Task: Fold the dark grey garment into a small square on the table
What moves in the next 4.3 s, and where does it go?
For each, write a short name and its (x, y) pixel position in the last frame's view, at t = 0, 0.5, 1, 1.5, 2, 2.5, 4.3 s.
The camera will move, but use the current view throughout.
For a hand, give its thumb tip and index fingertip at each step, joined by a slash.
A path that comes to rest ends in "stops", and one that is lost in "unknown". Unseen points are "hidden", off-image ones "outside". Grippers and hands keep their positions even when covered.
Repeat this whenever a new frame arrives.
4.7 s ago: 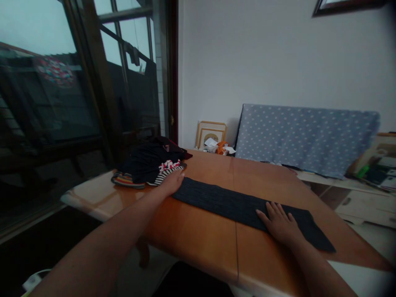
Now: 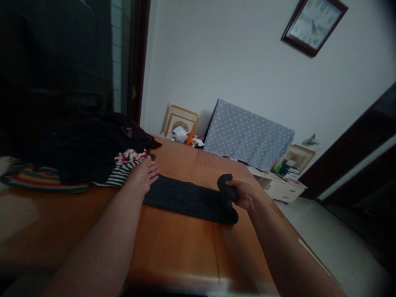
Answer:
dark grey garment: (198, 200) (187, 199) (175, 199) (163, 199) (175, 193) (177, 193) (184, 197)
left hand: (151, 158)/(158, 164) (139, 157)/(149, 163) (137, 158)/(148, 165) (133, 157)/(148, 165) (130, 157)/(147, 165) (129, 157)/(146, 164) (173, 182)/(172, 179)

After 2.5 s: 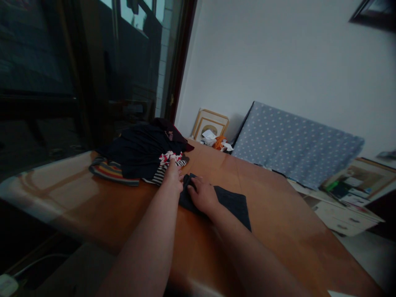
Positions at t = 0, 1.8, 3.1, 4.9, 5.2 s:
dark grey garment: (221, 202) (230, 209) (260, 225) stops
left hand: (172, 158)/(184, 165) (208, 187)/(205, 182) unknown
right hand: (189, 187)/(190, 181) (246, 201)/(246, 204) (255, 220)/(258, 209) unknown

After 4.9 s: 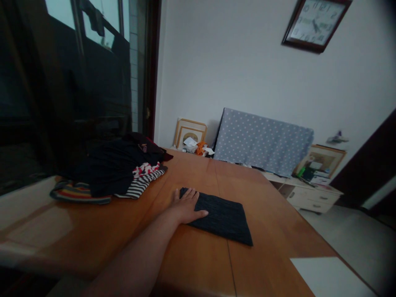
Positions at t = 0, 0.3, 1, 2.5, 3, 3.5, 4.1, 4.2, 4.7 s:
dark grey garment: (217, 215) (217, 215) (217, 215) (216, 215) (208, 210) (190, 212) (176, 212) (179, 210) (184, 208)
left hand: (208, 213)/(200, 194) (207, 209)/(201, 193) (207, 208)/(206, 197) (215, 223)/(207, 196) (214, 224)/(208, 197) (206, 209)/(207, 201) (193, 181)/(194, 190) (196, 185)/(195, 191) (192, 190)/(192, 183)

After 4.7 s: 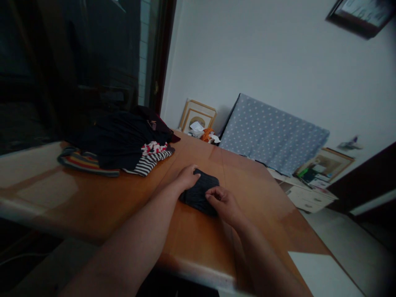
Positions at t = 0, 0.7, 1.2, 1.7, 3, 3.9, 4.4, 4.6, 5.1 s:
left hand: (199, 175)/(200, 168) (199, 175)/(199, 169) (198, 172)/(198, 167) (203, 175)/(207, 175) (191, 168)/(190, 173) (202, 174)/(203, 169) (197, 176)/(197, 168) (195, 177)/(196, 166) (196, 179)/(198, 175)
right hand: (208, 197)/(207, 198) (208, 203)/(205, 202) (205, 207)/(200, 211) (219, 185)/(215, 182) (216, 188)/(214, 181) (214, 189)/(216, 178) (212, 191)/(210, 182) (211, 192)/(210, 183) (215, 193)/(218, 203)

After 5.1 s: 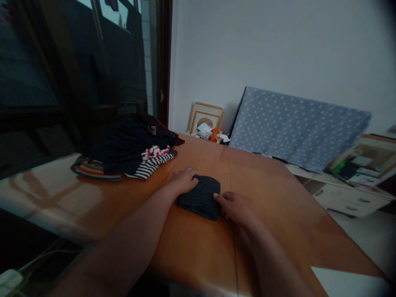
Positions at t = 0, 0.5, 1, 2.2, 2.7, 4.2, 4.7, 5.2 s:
dark grey garment: (200, 197) (201, 197) (213, 201) (216, 202) (215, 202) (214, 204) (215, 205) (218, 204)
left hand: (196, 180)/(199, 177) (191, 181)/(189, 182) (203, 180)/(203, 179) (212, 213)/(212, 181) unknown
right hand: (215, 195)/(220, 206) (218, 202)/(220, 204) (245, 183)/(244, 185) (238, 198)/(243, 204) (236, 199)/(242, 205) (231, 228)/(229, 222) (232, 218)/(233, 223) (245, 199)/(248, 201)

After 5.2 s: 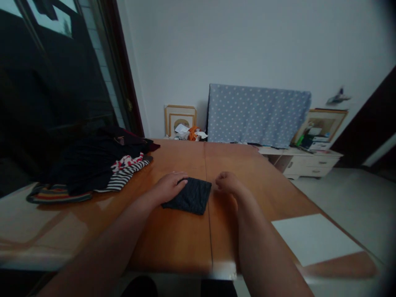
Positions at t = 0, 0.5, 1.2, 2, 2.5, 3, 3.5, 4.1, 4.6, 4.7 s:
left hand: (187, 182)/(191, 179) (211, 192)/(202, 191) (201, 187)/(196, 189) (197, 184)/(198, 191) (199, 189)/(199, 195) (201, 193)/(201, 196) (199, 206)/(202, 199) (199, 205)/(203, 205) (194, 190)/(195, 191) (194, 190)/(195, 190)
right hand: (217, 185)/(219, 186) (217, 191)/(218, 191) (210, 192)/(210, 189) (210, 188)/(209, 186) (213, 188)/(210, 186) (212, 189)/(210, 188) (212, 189)/(210, 187) (212, 191)/(210, 189) (211, 191)/(206, 184) (210, 191)/(206, 185)

